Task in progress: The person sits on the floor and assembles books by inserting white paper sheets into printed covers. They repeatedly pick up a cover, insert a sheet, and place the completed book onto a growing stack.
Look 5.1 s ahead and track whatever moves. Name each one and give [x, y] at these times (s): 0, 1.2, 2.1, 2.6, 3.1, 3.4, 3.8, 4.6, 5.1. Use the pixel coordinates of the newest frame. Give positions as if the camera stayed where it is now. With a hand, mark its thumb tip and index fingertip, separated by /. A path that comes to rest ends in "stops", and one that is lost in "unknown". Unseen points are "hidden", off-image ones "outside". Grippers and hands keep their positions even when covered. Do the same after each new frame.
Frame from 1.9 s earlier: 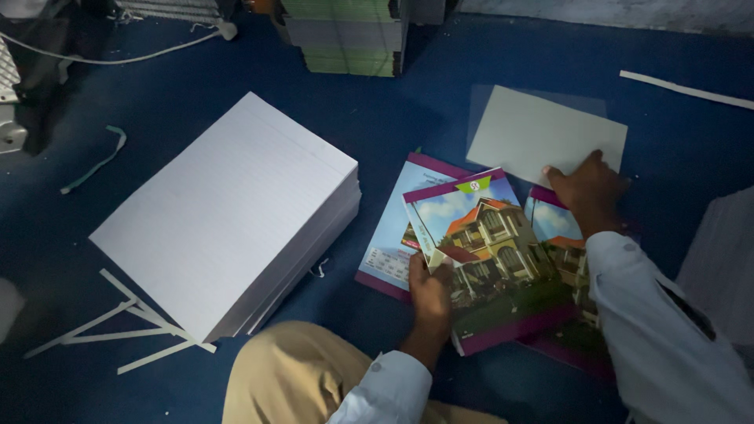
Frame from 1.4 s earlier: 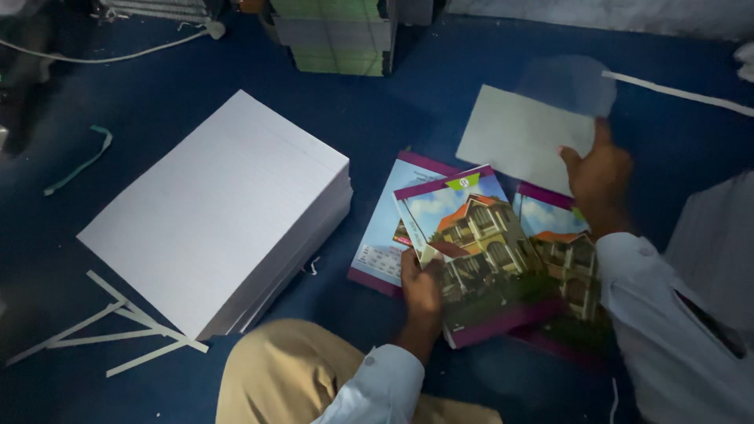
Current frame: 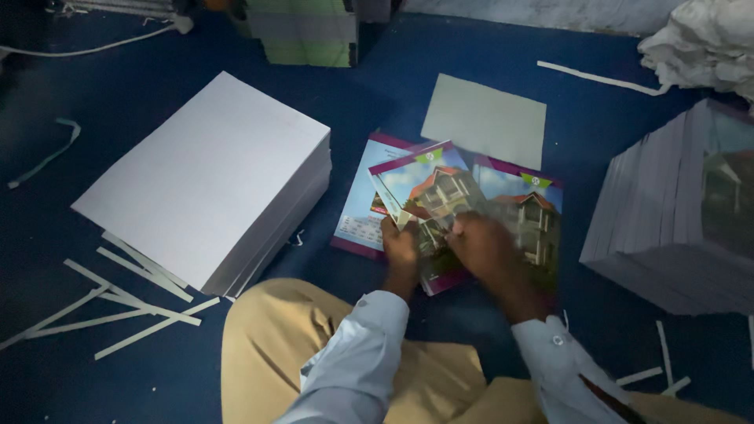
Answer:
book with house-picture cover: [436, 214] [440, 213] [453, 212] [450, 210] [469, 202] [485, 203] [487, 226] [494, 199] [496, 202]
left hand: [413, 220]/[408, 214] [412, 211]/[400, 209] [417, 210]/[409, 211] [420, 212]/[406, 210] [396, 197]/[405, 189] [351, 180]/[407, 173] [423, 192]/[425, 189] [418, 196]/[418, 173] [430, 191]/[416, 157]
right hand: [450, 235]/[459, 232] [431, 265]/[435, 250] [507, 234]/[493, 247] [487, 242]/[486, 237] [513, 235]/[525, 212] [546, 230]/[537, 219] [549, 242]/[541, 227] [534, 226]/[549, 214] [545, 224]/[554, 203]

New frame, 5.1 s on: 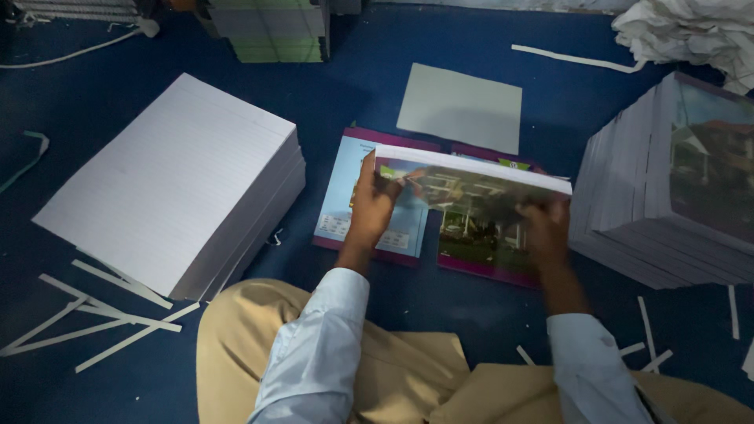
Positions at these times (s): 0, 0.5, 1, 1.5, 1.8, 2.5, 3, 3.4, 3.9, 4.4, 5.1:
book with house-picture cover: [471, 188] [474, 180] [472, 180] [471, 175] [471, 181] [474, 183] [471, 183] [460, 178] [455, 180] [454, 179] [470, 156]
left hand: [403, 182]/[388, 149] [401, 177]/[382, 146] [395, 173]/[384, 151] [400, 171]/[384, 150] [400, 172]/[383, 152] [402, 170]/[389, 154] [401, 171]/[385, 150] [401, 168]/[391, 148] [400, 169]/[387, 152] [401, 170]/[389, 154] [422, 171]/[421, 158]
right hand: [522, 208]/[531, 186] [518, 194]/[534, 180] [523, 195]/[534, 183] [522, 198]/[542, 174] [517, 195]/[529, 181] [516, 196]/[527, 182] [554, 182]/[587, 136] [493, 163]/[482, 106] [459, 173]/[459, 146] [458, 173]/[453, 165] [499, 159]/[497, 141]

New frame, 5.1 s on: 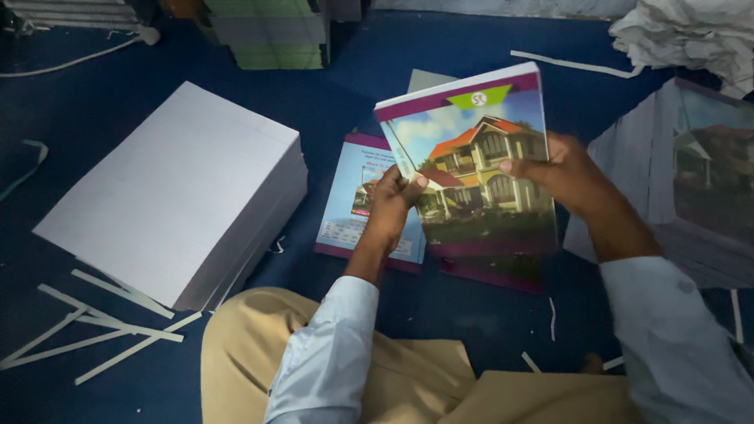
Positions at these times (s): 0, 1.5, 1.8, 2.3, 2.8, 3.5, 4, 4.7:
book with house-picture cover: [474, 163] [486, 162] [487, 164] [485, 162] [483, 165] [493, 167] [643, 126] outside
left hand: [425, 178]/[424, 165] [428, 172]/[416, 155] [426, 173]/[415, 159] [426, 174]/[415, 158] [427, 174]/[417, 159] [439, 171]/[443, 155] [571, 105]/[561, 107] [728, 115]/[704, 116]
right hand: [503, 166]/[500, 148] [495, 188]/[513, 169] [497, 193]/[525, 173] [495, 195]/[521, 169] [494, 197]/[525, 170] [533, 179]/[534, 156] [700, 131]/[696, 126] outside

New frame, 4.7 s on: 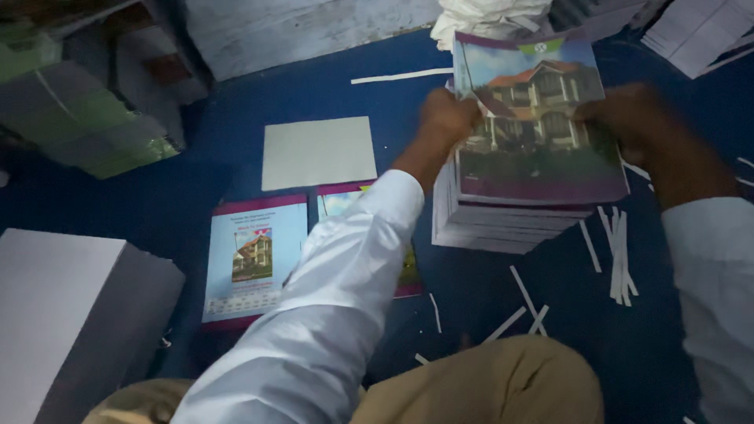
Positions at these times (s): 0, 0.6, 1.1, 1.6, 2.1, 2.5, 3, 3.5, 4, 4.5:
book with house-picture cover: [536, 118] [527, 131] [526, 133] [527, 135] [528, 136] [527, 135] [522, 138] [522, 138] [522, 137] [504, 144]
left hand: [478, 106]/[469, 109] [471, 126]/[462, 126] [476, 126]/[465, 127] [479, 123]/[458, 121] [475, 119]/[459, 123] [469, 128]/[454, 127] [470, 131]/[456, 129] [473, 114]/[462, 132] [485, 115]/[466, 139] [427, 115]/[425, 139]
right hand: [575, 112]/[577, 114] [560, 131]/[564, 132] [556, 132]/[564, 128] [559, 131]/[564, 133] [559, 131]/[565, 126] [558, 132]/[563, 134] [554, 140]/[571, 141] [562, 122]/[571, 135] [564, 100]/[577, 128] [558, 107]/[587, 116]

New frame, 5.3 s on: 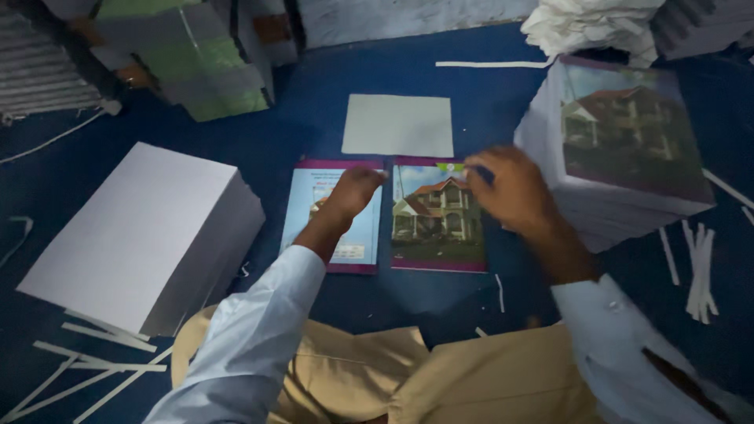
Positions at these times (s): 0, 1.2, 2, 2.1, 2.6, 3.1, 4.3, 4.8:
bunch of white lined sheets: [132, 232] [132, 232] [132, 232] [132, 232] [132, 232] [130, 212] stops
left hand: [384, 177]/[385, 181] [369, 259]/[361, 249] [369, 268]/[358, 252] [368, 267]/[357, 253] [310, 199]/[307, 191] [216, 212]/[188, 208] [199, 221]/[185, 201] [192, 216]/[182, 200]
right hand: [469, 176]/[471, 166] [432, 275]/[433, 264] [432, 276]/[436, 262] [431, 272]/[436, 260] [437, 258]/[440, 254] [437, 251]/[443, 246] stops

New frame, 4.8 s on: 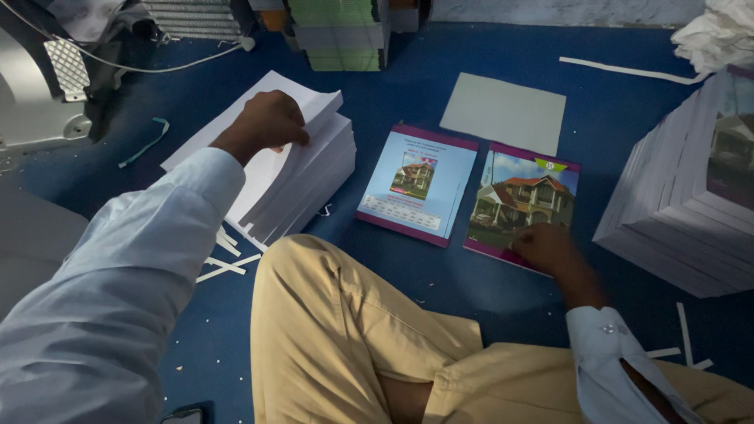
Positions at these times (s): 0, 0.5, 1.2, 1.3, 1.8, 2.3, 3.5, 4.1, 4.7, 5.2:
left hand: [304, 144]/[298, 128] [321, 159]/[303, 138] [298, 187]/[281, 157] [291, 177]/[282, 159] [289, 173]/[276, 164] [282, 164]/[272, 157] [273, 155]/[269, 147] [278, 162]/[271, 149] [275, 162]/[265, 160] [275, 160]/[266, 150]
right hand: [512, 244]/[518, 246] [511, 246]/[519, 241] [512, 245]/[517, 240] [512, 245]/[519, 242] [512, 246]/[520, 241] [511, 245]/[518, 242] [512, 244]/[518, 241] [499, 208]/[501, 202] [316, 133]/[327, 141] [284, 116]/[301, 140]

